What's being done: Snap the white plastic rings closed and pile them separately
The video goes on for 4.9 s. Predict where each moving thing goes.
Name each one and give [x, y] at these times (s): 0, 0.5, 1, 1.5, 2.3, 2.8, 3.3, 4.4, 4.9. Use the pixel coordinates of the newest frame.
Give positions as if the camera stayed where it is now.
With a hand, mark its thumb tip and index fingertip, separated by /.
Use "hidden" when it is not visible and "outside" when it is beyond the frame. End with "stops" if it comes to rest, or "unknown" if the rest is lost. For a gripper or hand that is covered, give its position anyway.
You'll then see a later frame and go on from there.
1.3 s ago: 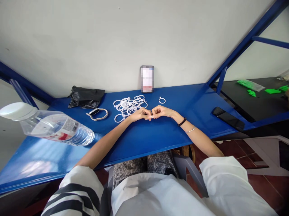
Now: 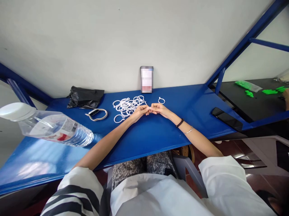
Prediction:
right hand: [150, 108]/[152, 111] [150, 105]/[149, 105] [150, 106]/[148, 105] [150, 106]/[150, 108] [150, 108]/[149, 108] [150, 108]/[149, 108] [150, 104]/[151, 105] stops

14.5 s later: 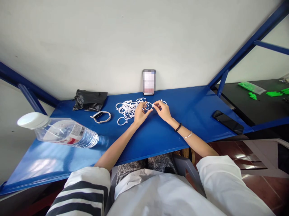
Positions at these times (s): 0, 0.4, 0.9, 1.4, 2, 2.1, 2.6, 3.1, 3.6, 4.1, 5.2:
left hand: [153, 109]/[148, 103] [153, 110]/[148, 106] [152, 109]/[148, 102] [150, 108]/[148, 102] [153, 110]/[151, 102] [153, 110]/[151, 102] [150, 107]/[150, 105] [149, 108]/[149, 107] [148, 108]/[149, 107] [148, 108]/[149, 109] [147, 107]/[149, 106]

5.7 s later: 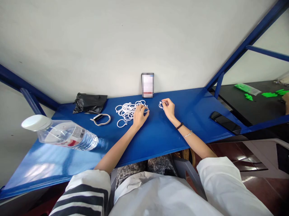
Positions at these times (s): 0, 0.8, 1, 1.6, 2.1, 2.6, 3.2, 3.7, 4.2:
white plastic snap ring: [146, 109] [146, 109] [146, 109] [151, 115] [149, 114] stops
left hand: [148, 110]/[148, 109] [148, 111]/[149, 112] [148, 110]/[149, 111] [154, 114]/[149, 116] [154, 116]/[150, 118] [151, 114]/[149, 111] [152, 114]/[149, 110] [151, 113]/[149, 110] [148, 112]/[149, 110]
right hand: [163, 102]/[161, 102] outside unknown

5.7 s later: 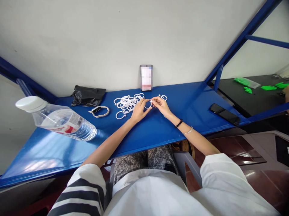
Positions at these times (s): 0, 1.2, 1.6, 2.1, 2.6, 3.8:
left hand: [152, 107]/[150, 100] [153, 110]/[151, 103] [153, 110]/[151, 103] [152, 108]/[150, 103] [150, 106]/[149, 108] [149, 105]/[149, 106]

